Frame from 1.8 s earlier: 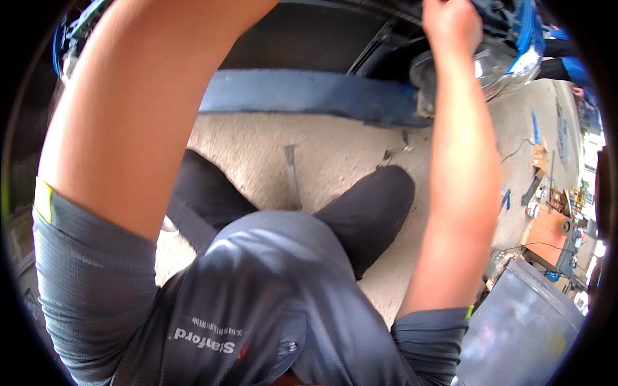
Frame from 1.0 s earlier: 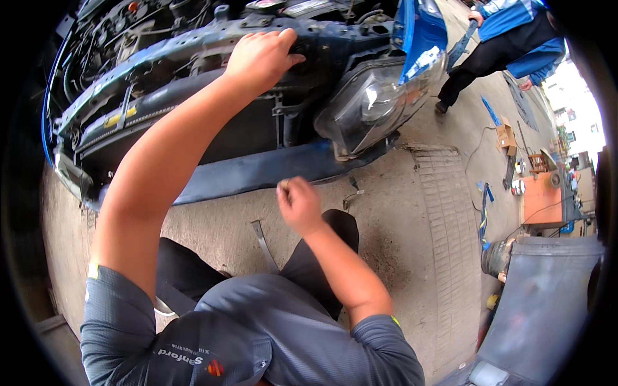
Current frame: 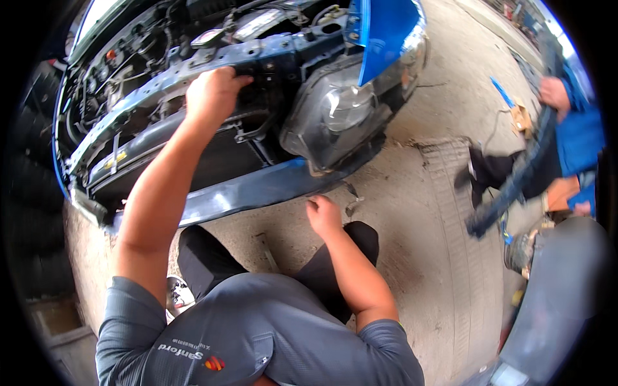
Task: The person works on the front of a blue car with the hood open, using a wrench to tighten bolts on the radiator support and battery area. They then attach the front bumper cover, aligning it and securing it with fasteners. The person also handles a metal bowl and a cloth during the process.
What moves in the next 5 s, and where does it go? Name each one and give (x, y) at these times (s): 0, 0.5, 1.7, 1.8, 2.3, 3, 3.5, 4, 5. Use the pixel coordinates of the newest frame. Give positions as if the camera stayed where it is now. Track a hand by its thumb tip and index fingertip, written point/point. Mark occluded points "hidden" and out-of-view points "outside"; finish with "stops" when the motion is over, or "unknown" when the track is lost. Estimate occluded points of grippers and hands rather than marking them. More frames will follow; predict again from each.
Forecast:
left hand: (250, 77)/(230, 85) (252, 77)/(235, 85) (236, 79)/(228, 83) (232, 83)/(226, 84) (260, 78)/(256, 77) (260, 79)/(261, 82) (262, 79)/(268, 81) (261, 76)/(267, 78) (250, 250)/(258, 243)
right hand: (308, 203)/(311, 199) (304, 200)/(306, 197) (322, 189)/(322, 188) (322, 188)/(323, 187) (324, 188)/(327, 187) (316, 194)/(319, 191) (317, 201)/(320, 200) (326, 201)/(329, 200) (300, 212)/(305, 207)

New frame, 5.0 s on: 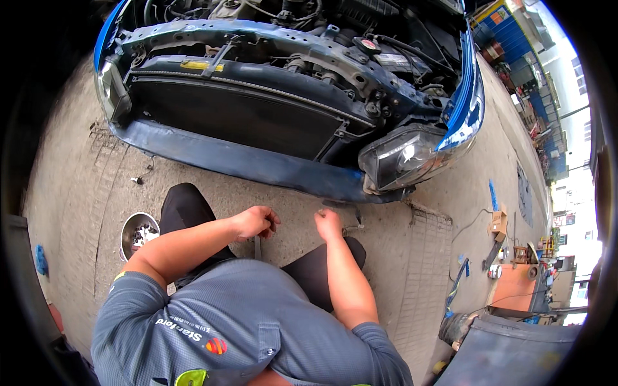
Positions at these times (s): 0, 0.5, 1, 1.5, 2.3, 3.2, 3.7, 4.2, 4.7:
small metal bolt: hidden (249, 217) (260, 233) (257, 280) (382, 121) hidden hidden hidden hidden
left hand: (268, 226)/(277, 223) (253, 219)/(250, 229) (263, 236)/(259, 239) (254, 277)/(256, 288) (317, 79)/(311, 78) (370, 63)/(359, 51) (375, 55)/(361, 48) (375, 57)/(361, 48) (369, 61)/(358, 53)
right hand: (316, 214)/(319, 212) (304, 213)/(309, 210) (261, 243)/(260, 233) (257, 287)/(258, 281) (385, 128)/(386, 121) (413, 100)/(408, 94) (418, 106)/(413, 101) (418, 102)/(409, 98) (414, 101)/(407, 100)

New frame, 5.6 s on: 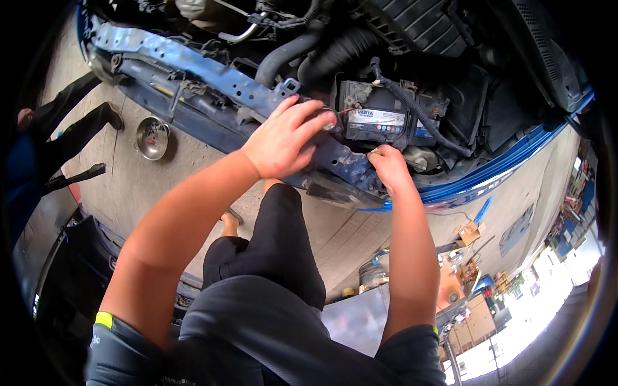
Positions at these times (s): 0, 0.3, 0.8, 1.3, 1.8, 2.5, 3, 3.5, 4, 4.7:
left hand: (308, 145)/(331, 114) (214, 215)/(218, 187) (173, 277)/(161, 259) (178, 279)/(165, 262) (172, 276)/(160, 259) (354, 164)/(357, 154) (344, 160)/(349, 154) (342, 160)/(350, 153) (339, 162)/(353, 149) (340, 164)/(353, 148)
right hand: (369, 156)/(370, 157) (371, 150)/(375, 152) (379, 143)/(381, 146) (382, 144)/(383, 145) (381, 146)/(384, 144) (368, 144)/(375, 147) (363, 143)/(375, 146) (365, 144)/(372, 146) (368, 149)/(367, 148) (377, 163)/(368, 151)

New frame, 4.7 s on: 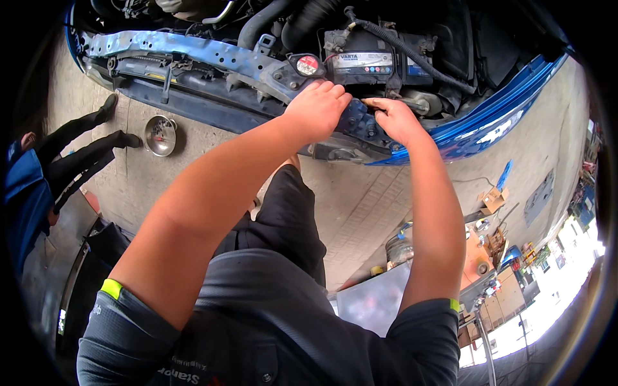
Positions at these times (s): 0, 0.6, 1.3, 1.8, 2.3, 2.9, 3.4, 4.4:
small metal bolt: hidden hidden hidden hidden hidden (189, 180) (141, 196) (91, 73)
left hand: (336, 115)/(347, 98) (344, 113)/(351, 95) (340, 126)/(354, 113) (232, 257)/(228, 248) (227, 262)/(224, 254) (194, 262)/(195, 259) (124, 232)/(127, 227) (65, 108)/(70, 100)
right hand: (377, 112)/(365, 101) (371, 111)/(360, 99) (365, 103)/(366, 98) (379, 94)/(381, 90) (316, 115)/(312, 113) (181, 179)/(185, 172) (136, 194)/(138, 188) (88, 76)/(94, 69)

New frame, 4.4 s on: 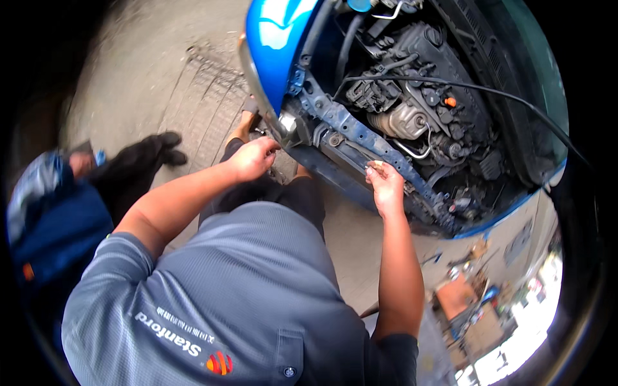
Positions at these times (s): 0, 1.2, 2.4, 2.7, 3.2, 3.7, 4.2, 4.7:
small metal bolt: (368, 168) (334, 113) hidden hidden hidden hidden hidden hidden
left hand: (272, 156)/(277, 149) (309, 113)/(321, 104) (285, 125)/(295, 116) (272, 135)/(278, 126) (261, 141)/(267, 134) (260, 146)/(267, 139) stops
right hand: (368, 170)/(368, 164) (337, 116)/(336, 114) (341, 111)/(342, 114) (341, 113)/(344, 117) (341, 111)/(341, 114) (340, 110)/(341, 118) (339, 110)/(340, 112) (337, 107)/(337, 114)

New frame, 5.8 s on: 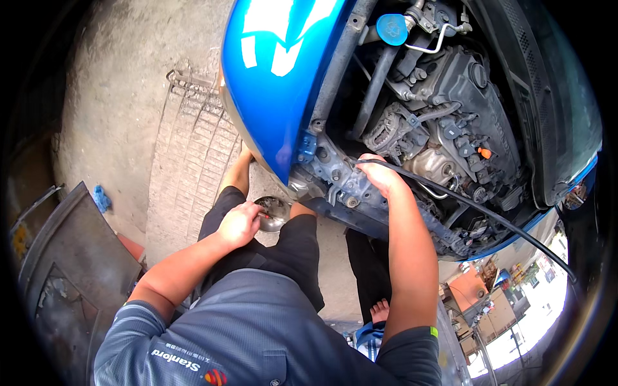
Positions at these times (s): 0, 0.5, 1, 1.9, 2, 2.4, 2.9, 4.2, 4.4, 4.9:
left hand: (258, 219)/(262, 212) (239, 218)/(240, 210) (243, 204)/(241, 197) (247, 199)/(244, 194) (248, 199)/(244, 194) (249, 199)/(244, 193) (248, 199)/(244, 193) (247, 202)/(243, 199) stops
right hand: (357, 166)/(356, 169) (360, 165)/(360, 165) (360, 166)/(361, 171) (362, 168)/(363, 166) (363, 169)/(363, 165) (365, 171)/(364, 164) (367, 175)/(366, 165) (363, 173)/(364, 166) stops

